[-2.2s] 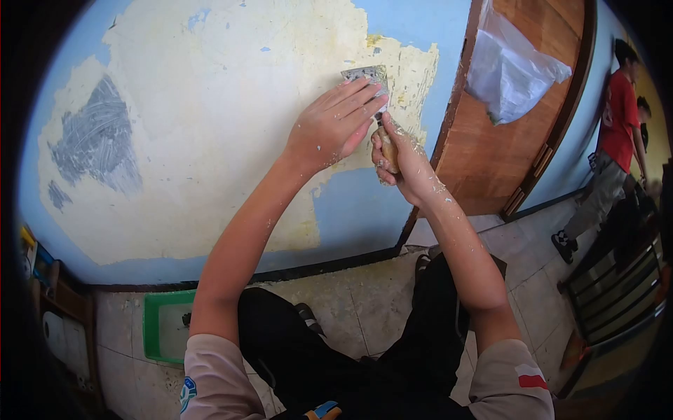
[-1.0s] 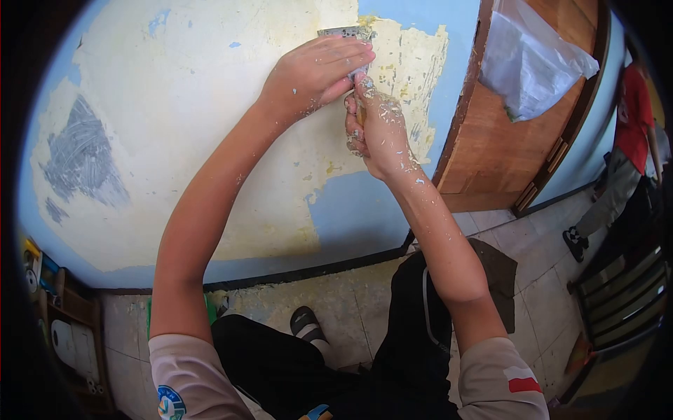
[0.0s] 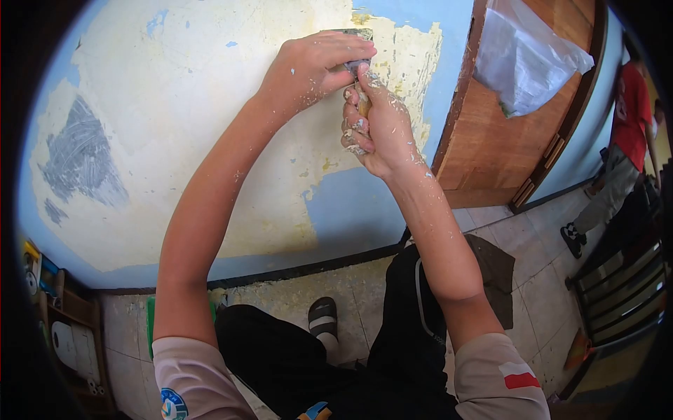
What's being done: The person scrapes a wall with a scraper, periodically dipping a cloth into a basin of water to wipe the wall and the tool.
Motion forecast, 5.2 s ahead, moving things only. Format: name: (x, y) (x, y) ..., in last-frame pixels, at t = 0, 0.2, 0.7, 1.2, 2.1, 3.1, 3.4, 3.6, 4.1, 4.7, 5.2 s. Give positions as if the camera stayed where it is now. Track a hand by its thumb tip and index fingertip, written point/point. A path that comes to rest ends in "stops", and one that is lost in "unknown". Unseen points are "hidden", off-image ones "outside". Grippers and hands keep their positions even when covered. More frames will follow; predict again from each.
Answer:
metal paint scraper with wooden handle: (359, 71) (356, 71) (364, 61) (366, 42) (377, 31) (374, 33) (376, 36) (377, 22) (379, 22) (373, 9) (376, 19)
left hand: (353, 67)/(371, 46) (348, 66)/(368, 49) (355, 59)/(378, 40) (361, 40)/(381, 22) (372, 27)/(389, 12) (372, 29)/(386, 11) (369, 27)/(386, 12) (371, 21)/(386, 4) (366, 18)/(386, 5) (363, 5)/outside (362, 21)/(383, 0)
right hand: (366, 65)/(352, 100) (364, 66)/(350, 97) (372, 60)/(361, 89) (375, 41)/(361, 67) (389, 30)/(376, 50) (385, 32)/(370, 54) (385, 34)/(372, 55) (387, 22)/(372, 42) (390, 20)/(374, 40) (382, 9)/(363, 25) (385, 15)/(368, 33)

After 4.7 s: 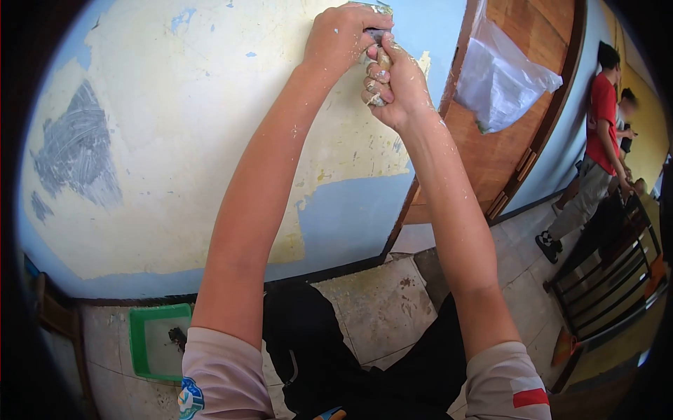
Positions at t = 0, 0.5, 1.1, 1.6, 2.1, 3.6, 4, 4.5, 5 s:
metal paint scraper with wooden handle: (380, 39) (382, 48) (380, 56) (382, 42) (375, 48) (377, 23) (370, 20) (389, 173) (422, 218)
left hand: (370, 34)/(386, 22) (368, 48)/(388, 31) (363, 54)/(385, 37) (385, 32)/(384, 27) (378, 36)/(380, 30) (372, 23)/(379, 13) (365, 12)/outside (364, 204)/(366, 173) (363, 305)/(361, 296)
right hand: (388, 40)/(373, 53) (391, 46)/(377, 60) (390, 55)/(375, 68) (390, 41)/(378, 52) (383, 47)/(373, 58) (387, 23)/(380, 31) (375, 20)/(364, 31) (395, 180)/(406, 195) (429, 228)/(438, 227)

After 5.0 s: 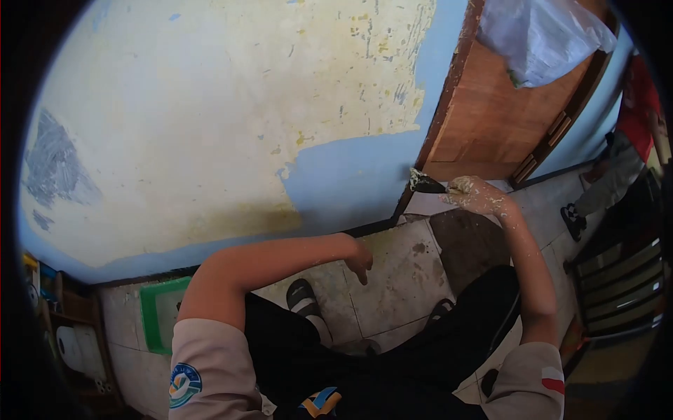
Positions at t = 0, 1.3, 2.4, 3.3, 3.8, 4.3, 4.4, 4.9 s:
metal paint scraper with wooden handle: (435, 187) (360, 200) (366, 128) (389, 165) (388, 178) (386, 200) (384, 202) (380, 217)
left hand: (363, 282)/(363, 270) (314, 299)/(316, 286) (322, 306)/(325, 294) (315, 308)/(313, 300) stops
right hand: (443, 201)/(454, 198) (371, 204)/(387, 200) (362, 144)/(364, 164) (381, 178)/(382, 177) (380, 189)/(379, 192) (378, 209)/(378, 210) (377, 212)/(378, 211) (375, 225)/(377, 224)

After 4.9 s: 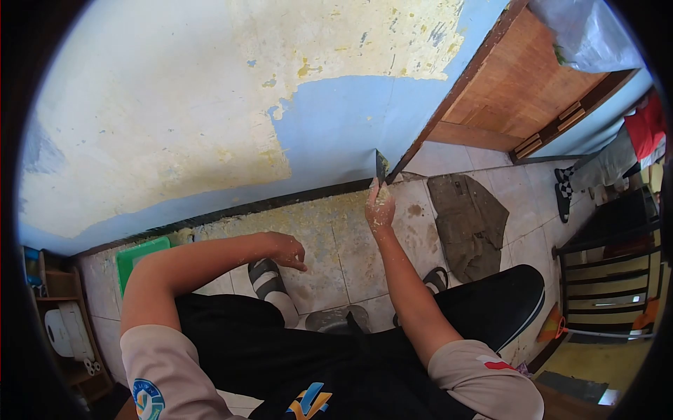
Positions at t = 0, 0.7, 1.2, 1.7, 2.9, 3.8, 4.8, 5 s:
metal paint scraper with wooden handle: (381, 173) (375, 185) (323, 199) (304, 197) (319, 191) (350, 185) (391, 181) (396, 182)
left hand: (305, 271)/(297, 265) (306, 267)/(299, 260) (289, 274)/(280, 265) (279, 278)/(270, 267) (300, 184)/(301, 200) (329, 175)/(331, 194) (373, 166)/(367, 187) (375, 169)/(377, 189)
right hand: (374, 182)/(376, 181) (370, 193)/(369, 199) (314, 206)/(309, 220) (311, 205)/(321, 199) (326, 197)/(337, 190) (356, 193)/(366, 185) (396, 188)/(406, 181) (406, 189)/(413, 183)

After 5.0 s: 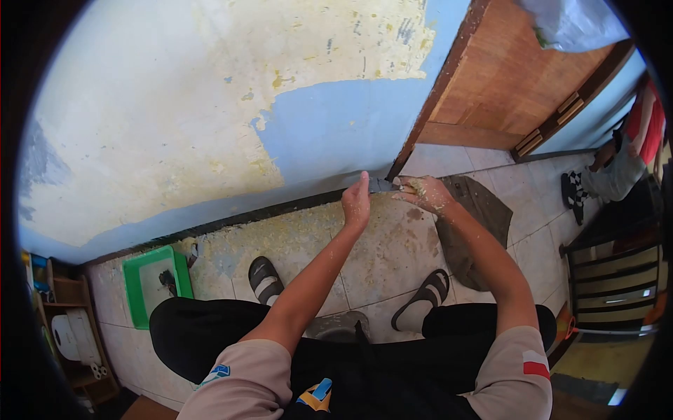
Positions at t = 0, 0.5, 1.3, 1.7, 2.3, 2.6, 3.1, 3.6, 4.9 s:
metal paint scraper with wooden handle: (387, 186) (405, 111) (399, 93) (397, 93) (380, 95) (392, 94) (396, 91) (396, 91) (370, 100)
left hand: (365, 173)/(369, 194) (434, 177)/(413, 129) (419, 137)/(400, 92) (426, 140)/(399, 90) (428, 143)/(380, 91) (433, 151)/(392, 93) (436, 150)/(398, 90) (436, 151)/(397, 91) (437, 151)/(371, 98)
right hand: (397, 192)/(405, 186) (426, 124)/(441, 130) (418, 105)/(432, 114) (418, 105)/(427, 110) (401, 105)/(414, 113) (412, 113)/(420, 118) (418, 108)/(426, 112) (419, 110)/(428, 116) (390, 107)/(417, 111)

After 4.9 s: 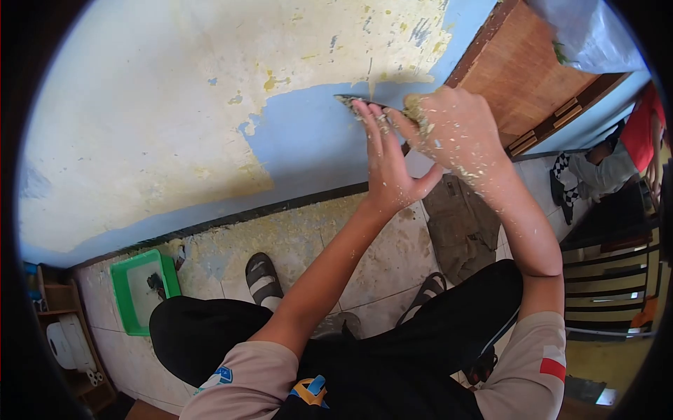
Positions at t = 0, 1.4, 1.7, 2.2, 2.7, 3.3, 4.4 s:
metal paint scraper with wooden handle: (373, 106) (394, 110) (399, 108) (365, 111) (398, 107) (343, 114) (352, 145)
left hand: (441, 163)/(375, 104) (421, 178)/(395, 110) (430, 174)/(400, 107) (419, 176)/(371, 110) (420, 165)/(391, 105) (409, 162)/(337, 115) (266, 262)/(296, 246)
right hand: (398, 117)/(426, 122) (417, 123)/(435, 136) (420, 119)/(439, 133) (390, 122)/(413, 134) (418, 120)/(438, 133) (363, 120)/(390, 128) (363, 159)/(392, 171)

